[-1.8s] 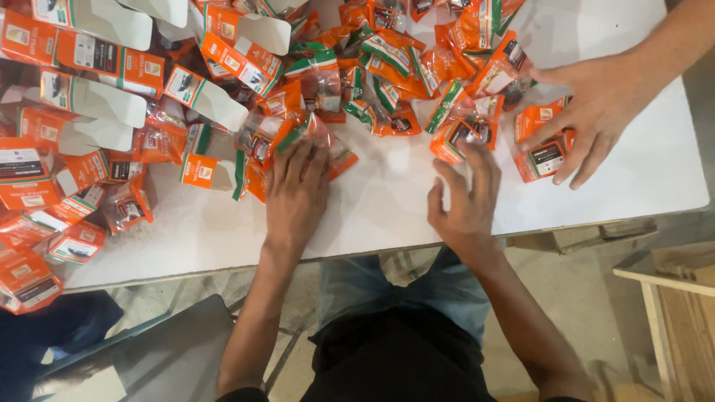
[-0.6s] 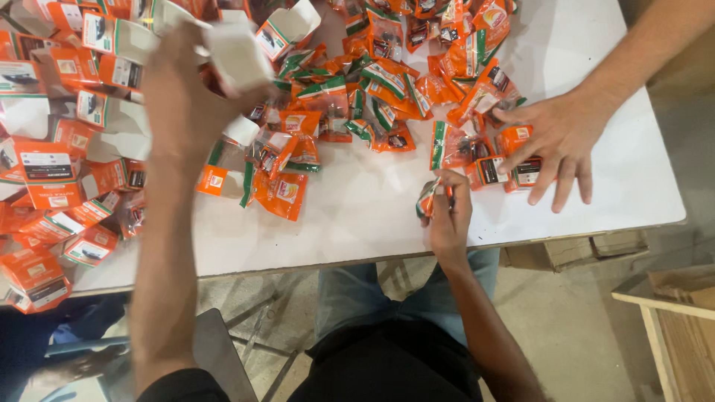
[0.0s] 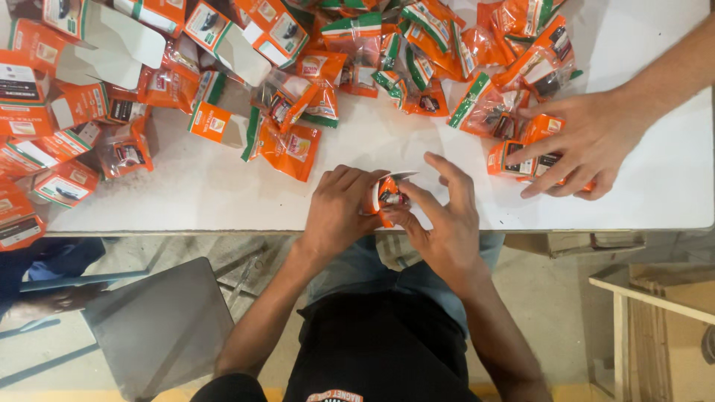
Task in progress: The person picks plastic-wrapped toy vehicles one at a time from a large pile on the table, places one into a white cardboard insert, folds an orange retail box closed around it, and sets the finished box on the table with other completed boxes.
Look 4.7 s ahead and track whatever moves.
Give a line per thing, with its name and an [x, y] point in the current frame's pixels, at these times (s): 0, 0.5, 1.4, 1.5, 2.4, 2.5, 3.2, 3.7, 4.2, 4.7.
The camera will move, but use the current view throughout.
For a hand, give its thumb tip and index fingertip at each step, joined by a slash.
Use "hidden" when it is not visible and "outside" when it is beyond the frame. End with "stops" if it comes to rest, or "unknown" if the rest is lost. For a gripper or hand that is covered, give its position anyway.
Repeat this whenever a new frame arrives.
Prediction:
orange retail box: [382, 199] [375, 192] [369, 172] [370, 170] [371, 183] [369, 182] [373, 185] [415, 139] stops
orange retail box: [214, 124] [214, 124] [214, 124] [214, 124] [214, 124] [214, 124] [214, 124] [214, 124] [201, 120] [345, 189]
toy in orange-green plastic packet: [286, 147] [286, 147] [286, 147] [286, 147] [286, 147] [286, 147] [286, 147] [279, 146] [370, 196] [416, 203]
left hand: [385, 220]/[382, 171] [376, 213]/[370, 168] [362, 200]/[368, 173] [365, 197]/[368, 171] [362, 211]/[368, 195] [366, 208]/[370, 191] [370, 211]/[368, 196] [272, 174]/[280, 137] [193, 163]/[206, 122] [358, 210]/[330, 172]
right hand: [392, 213]/[406, 183] [367, 219]/[387, 176] [379, 208]/[379, 174] [376, 202]/[375, 174] [384, 206]/[378, 185] [381, 202]/[378, 187] [391, 204]/[383, 192] [414, 181]/[413, 156] [366, 203]/[358, 186] [417, 209]/[416, 183]

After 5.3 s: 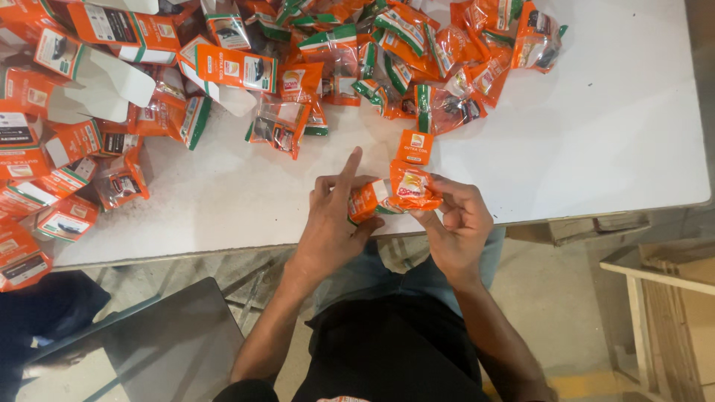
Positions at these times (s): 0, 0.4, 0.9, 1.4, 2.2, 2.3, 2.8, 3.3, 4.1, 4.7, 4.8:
orange retail box: [414, 147] [414, 147] [414, 147] [414, 147] [414, 147] [414, 147] [414, 147] [414, 147] [414, 147] [484, 131] [504, 121]
orange retail box: [366, 201] [376, 200] [378, 200] [381, 205] [375, 196] [375, 196] [383, 205] [380, 206] [387, 205] [473, 168] [486, 158]
toy in orange-green plastic packet: [410, 189] [378, 191] [377, 198] [381, 209] hidden hidden hidden hidden hidden hidden hidden
toy in orange-green plastic packet: [278, 126] [278, 126] [278, 126] [278, 126] [278, 126] [278, 126] [278, 126] [278, 126] [278, 126] [278, 134] [289, 154]
left hand: [380, 225]/[356, 153] [389, 226]/[371, 176] [390, 225]/[364, 178] [395, 240]/[377, 184] [375, 211]/[366, 186] [370, 226]/[371, 193] [369, 221]/[369, 203] [374, 231]/[379, 210] [373, 232]/[382, 221] [272, 153]/[280, 131] [292, 164]/[284, 147]
right hand: [415, 210]/[434, 187] [388, 216]/[395, 192] [395, 211]/[392, 191] [390, 211]/[387, 208] [381, 226]/[380, 191] [382, 227]/[378, 190] [393, 223]/[406, 216] [389, 224]/[387, 200] [394, 231]/[394, 221] [451, 157]/[462, 151] [456, 152]/[474, 131]

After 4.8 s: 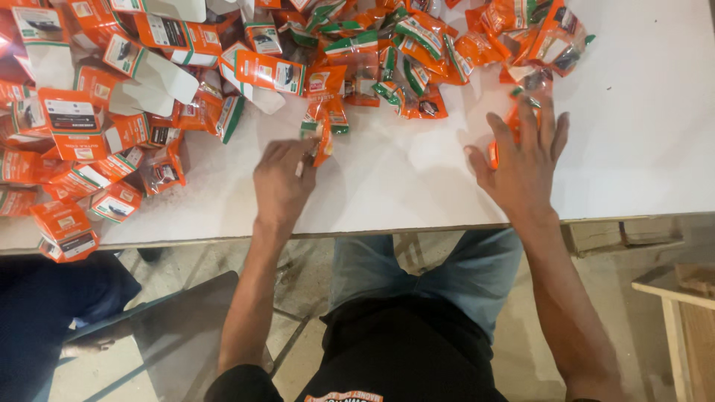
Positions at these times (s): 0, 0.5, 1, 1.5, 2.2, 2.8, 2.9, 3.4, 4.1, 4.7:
orange retail box: [514, 121] [536, 118] stops
orange retail box: [496, 154] [517, 149] stops
orange retail box: hidden outside [327, 28] [417, 205] [436, 207] [440, 216] [444, 209] [456, 213] [451, 216] [447, 204]
toy in orange-green plastic packet: [315, 147] [407, 202] [438, 214] [442, 188] [451, 197] [460, 209] [470, 211] [461, 209] [452, 214] [443, 204]
left hand: [318, 159]/[311, 143] [342, 124]/[340, 82] [352, 56]/[344, 42] [434, 231]/[415, 139] [441, 237]/[454, 153] [457, 242]/[447, 140] [457, 244]/[445, 142] [460, 246]/[470, 155] [458, 246]/[472, 162] [444, 231]/[446, 164]
right hand: [469, 151]/[487, 130] [405, 197]/[401, 185] [443, 197]/[432, 202] [441, 214]/[443, 185] [455, 214]/[467, 185] [462, 232]/[472, 208] [469, 235]/[472, 206] [482, 215]/[476, 199] [468, 215]/[464, 210] [430, 228]/[453, 192]

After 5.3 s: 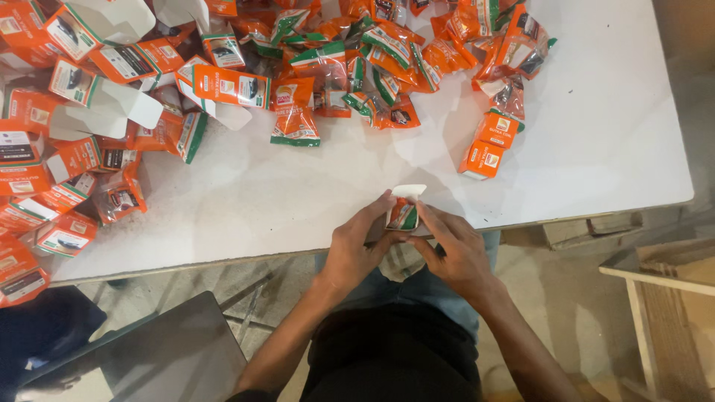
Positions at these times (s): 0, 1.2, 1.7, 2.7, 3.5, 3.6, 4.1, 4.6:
orange retail box: [403, 211] [394, 216] [395, 220] [456, 132] stops
orange retail box: [231, 87] [231, 87] [231, 87] [232, 175] [381, 193] [388, 193] [402, 197] [399, 192]
toy in orange-green plastic packet: [294, 112] [294, 112] [294, 112] [357, 176] [414, 194] [432, 197] [403, 202] [401, 192]
left hand: [400, 235]/[391, 202] [384, 238]/[388, 230] [387, 239]/[388, 229] [305, 191]/[298, 180] [390, 209]/[385, 176] [393, 212]/[393, 171] [402, 225]/[385, 142] [406, 217]/[370, 141]
right hand: [410, 239]/[419, 202] [404, 227]/[404, 220] [399, 246]/[400, 235] [370, 193]/[359, 163] [420, 205]/[426, 166] [432, 206]/[437, 175] [409, 216]/[409, 198] [396, 214]/[407, 192]

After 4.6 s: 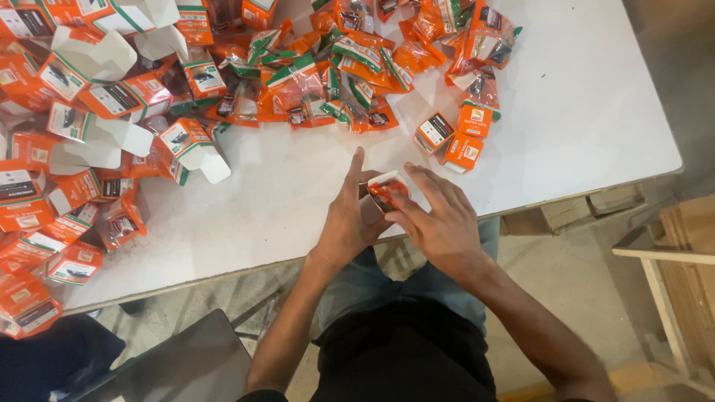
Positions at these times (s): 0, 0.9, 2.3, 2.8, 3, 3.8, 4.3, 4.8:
orange retail box: [383, 194] [379, 194] [381, 210] [402, 147] stops
orange retail box: [189, 143] [189, 143] [189, 143] [189, 131] [221, 158] [338, 197] [327, 197] [339, 203]
toy in orange-green plastic packet: [368, 116] [368, 116] [368, 116] [368, 116] [364, 102] [386, 189] [342, 200] [351, 206]
left hand: [398, 219]/[353, 149] [376, 218]/[380, 197] [376, 237]/[381, 217] [193, 146]/[208, 126] [241, 174]/[228, 140] [376, 219]/[338, 185] [376, 217]/[344, 174] [366, 212]/[345, 185]
right hand: [386, 216]/[394, 194] [392, 217]/[386, 190] [391, 235]/[392, 223] [332, 150]/[316, 115] [335, 118]/[319, 81] [392, 196]/[414, 176] [357, 229]/[360, 189] [370, 211]/[375, 196]

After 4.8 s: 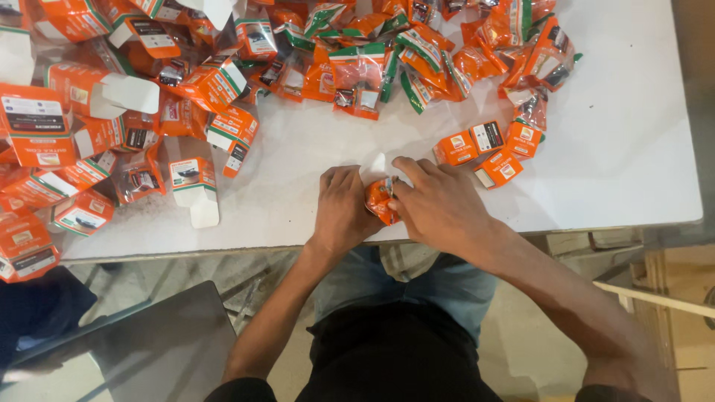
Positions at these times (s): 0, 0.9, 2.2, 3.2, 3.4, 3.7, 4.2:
orange retail box: [379, 197] [383, 191] [379, 186] [381, 187] [382, 190] [385, 188] [443, 101]
left hand: [390, 209]/[374, 178] [397, 205]/[371, 174] [374, 203]/[367, 195] [373, 206]/[373, 196] [373, 217]/[373, 206] [369, 209]/[378, 197] [185, 181]/[205, 159]
right hand: [397, 209]/[404, 194] [380, 224]/[390, 182] [394, 195]/[395, 193] [389, 197]/[387, 189] [395, 206]/[388, 195] [388, 202]/[391, 193] [371, 129]/[367, 94]

